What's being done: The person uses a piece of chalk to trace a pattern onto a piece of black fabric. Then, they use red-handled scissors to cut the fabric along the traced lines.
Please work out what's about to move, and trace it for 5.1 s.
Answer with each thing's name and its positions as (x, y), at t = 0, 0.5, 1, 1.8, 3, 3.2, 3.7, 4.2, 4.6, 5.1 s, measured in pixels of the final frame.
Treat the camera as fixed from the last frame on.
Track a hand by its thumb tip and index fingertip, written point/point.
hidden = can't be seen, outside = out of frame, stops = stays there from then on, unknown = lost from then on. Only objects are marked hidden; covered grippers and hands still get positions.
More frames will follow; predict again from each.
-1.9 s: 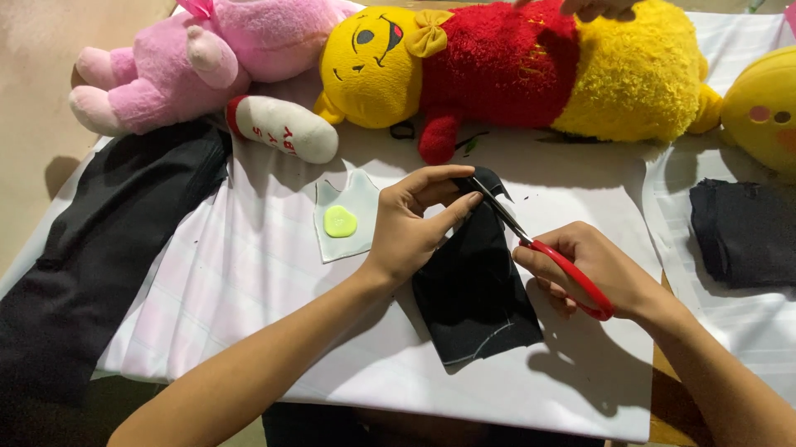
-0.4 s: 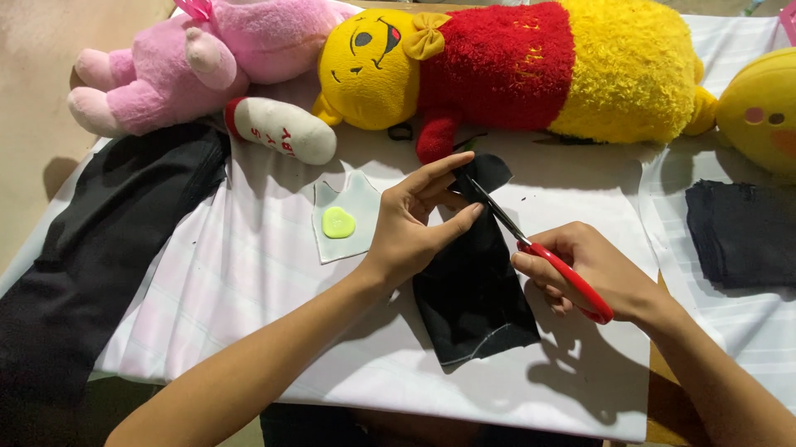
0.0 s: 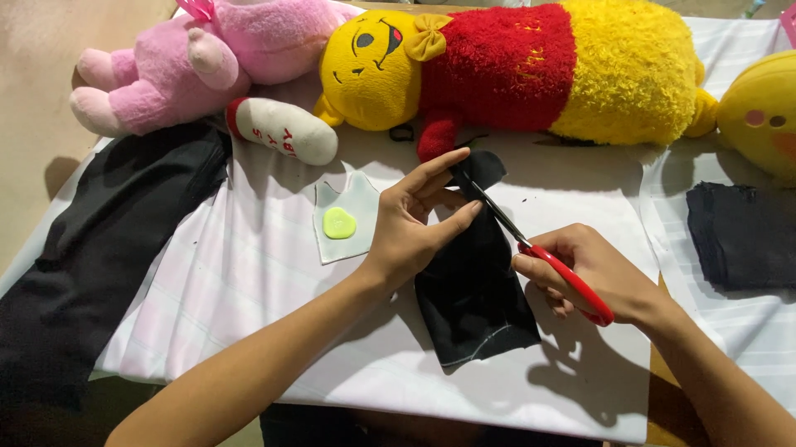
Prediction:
red-handled scissors: (540, 253) (539, 255) (542, 254) (555, 270) (538, 246) (535, 245) stops
left hand: (476, 216)/(468, 152) (478, 222)/(475, 154) (470, 217)/(473, 150) (460, 251)/(501, 195) (488, 225)/(472, 146) stops
right hand: (515, 264)/(543, 298) (514, 267)/(542, 299) (522, 263)/(556, 293) (535, 287)/(580, 311) (512, 250)/(542, 297) (509, 248)/(538, 295) stops

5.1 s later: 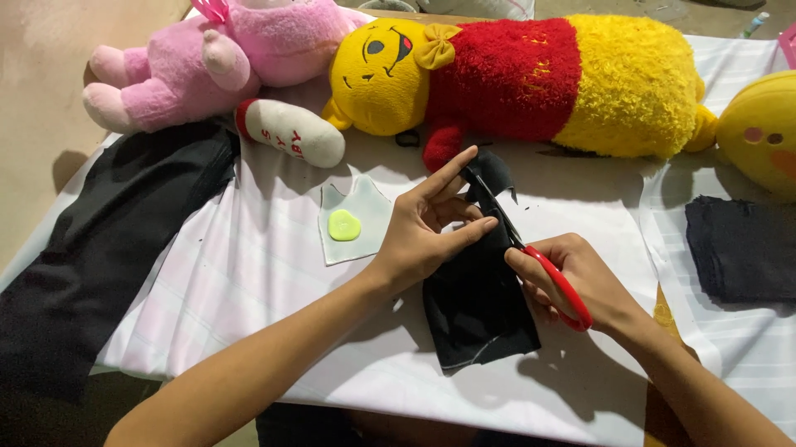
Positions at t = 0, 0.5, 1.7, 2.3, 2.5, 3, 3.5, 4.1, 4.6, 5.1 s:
left hand: (496, 228)/(472, 148) (492, 226)/(470, 148) (496, 237)/(474, 147) (498, 241)/(477, 147) (497, 241)/(476, 146) (499, 251)/(485, 154) (497, 244)/(484, 154) (478, 204)/(473, 153) (484, 224)/(485, 161) (483, 227)/(483, 155)

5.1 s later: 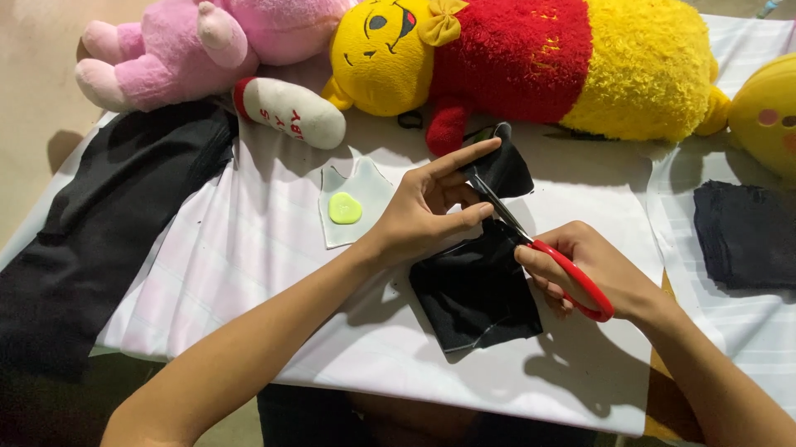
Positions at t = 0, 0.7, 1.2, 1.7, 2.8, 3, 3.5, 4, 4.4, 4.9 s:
red-handled scissors: (539, 246) (539, 243) (539, 243) (545, 237) (562, 205) (560, 211) (562, 208) (561, 217) (560, 241) (558, 244)
left hand: (490, 213)/(491, 139) (489, 214)/(495, 137) (496, 213)/(490, 129) (452, 155)/(472, 120) (501, 210)/(496, 140) (511, 241)/(500, 139) (505, 230)/(512, 181) (489, 201)/(491, 167) (470, 186)/(482, 155) (478, 204)/(490, 163)
right hand: (513, 252)/(549, 292) (516, 251)/(551, 291) (516, 244)/(552, 295) (522, 238)/(545, 286) (521, 220)/(538, 242) (520, 230)/(537, 246) (523, 222)/(532, 236) (540, 224)/(547, 250) (538, 256)/(568, 283) (540, 258)/(563, 284)

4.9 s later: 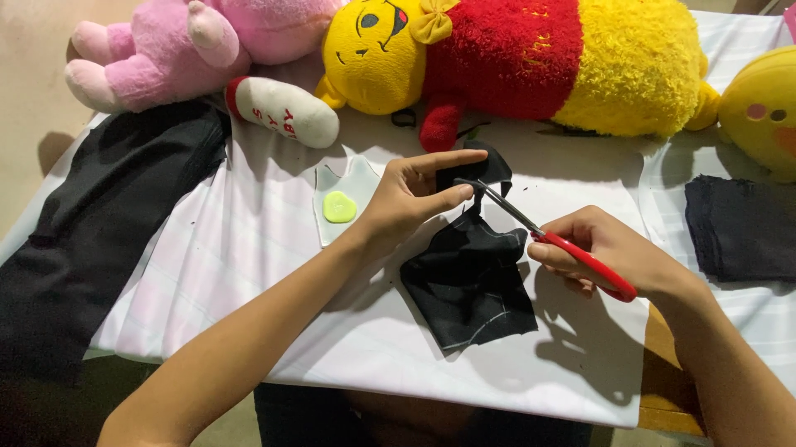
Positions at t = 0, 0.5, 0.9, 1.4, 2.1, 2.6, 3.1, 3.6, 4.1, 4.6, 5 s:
left hand: (470, 200)/(482, 159) (467, 211)/(491, 172) (466, 212)/(492, 174) (467, 221)/(495, 181) (471, 222)/(498, 182) (469, 211)/(497, 166) (460, 183)/(472, 165) (470, 206)/(480, 178) (472, 209)/(483, 183) (473, 215)/(487, 187) (471, 218)/(488, 188)
right hand: (533, 253)/(556, 279) (530, 261)/(574, 284) (529, 260)/(575, 286) (532, 265)/(577, 285) (531, 264)/(580, 286) (530, 260)/(577, 290) (531, 249)/(559, 281) (532, 260)/(567, 285) (534, 265)/(568, 285) (530, 262)/(571, 291) (529, 265)/(578, 293)

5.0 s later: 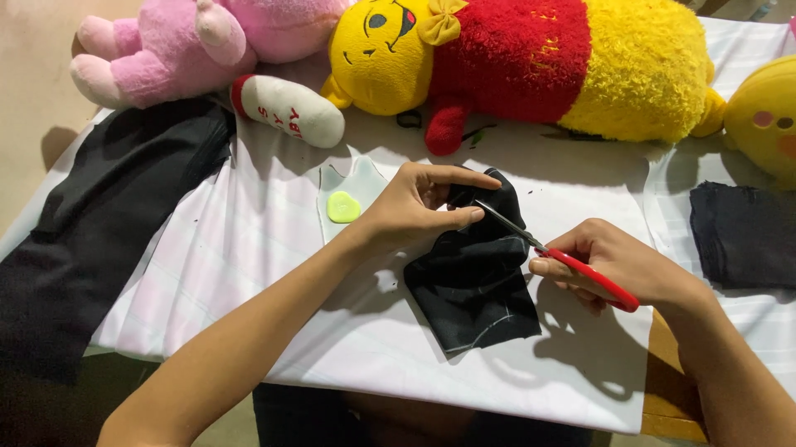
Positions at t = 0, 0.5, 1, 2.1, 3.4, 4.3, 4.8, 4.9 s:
red-handled scissors: (553, 253) (558, 253) (558, 255) (553, 242) (552, 241) (549, 241) (567, 208) (569, 197)
left hand: (477, 221)/(494, 191) (476, 226)/(497, 194) (479, 224)/(499, 195) (480, 204)/(485, 144) (491, 212)/(496, 151) (490, 213)/(494, 148) (496, 228)/(499, 152) (512, 230)/(511, 156)
right hand: (533, 269)/(582, 298) (536, 267)/(583, 293) (533, 267)/(582, 298) (534, 258)/(555, 286) (530, 254)/(551, 286) (526, 252)/(558, 286) (550, 205)/(526, 234) (546, 200)/(540, 227)

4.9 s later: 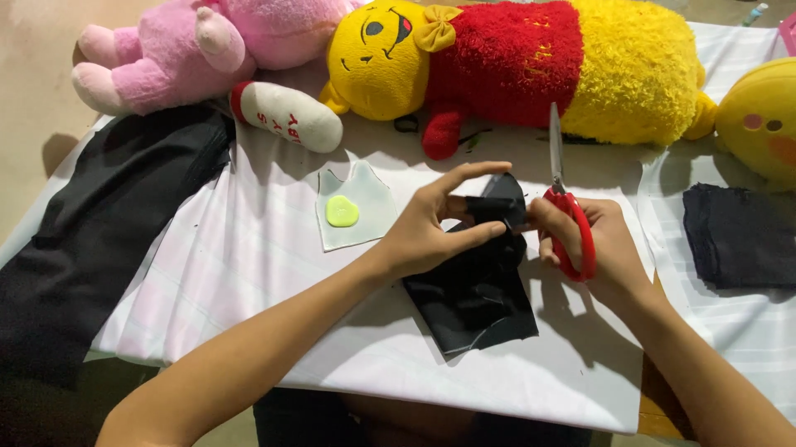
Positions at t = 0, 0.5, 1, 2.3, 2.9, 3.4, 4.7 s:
red-handled scissors: (562, 199) (582, 197) (571, 203) (554, 220) (559, 241) (556, 244) (556, 215)
left hand: (505, 231)/(504, 158) (500, 238)/(502, 164) (507, 245)/(519, 185) (480, 198)/(480, 166) (486, 193)/(477, 142) (485, 198)/(482, 144) (510, 233)/(524, 192)
right hand: (539, 202)/(534, 228) (532, 216)/(535, 214) (523, 230)/(534, 220) (525, 222)/(535, 250) (536, 252)/(559, 279) (535, 258)/(565, 286) (520, 225)/(535, 250)

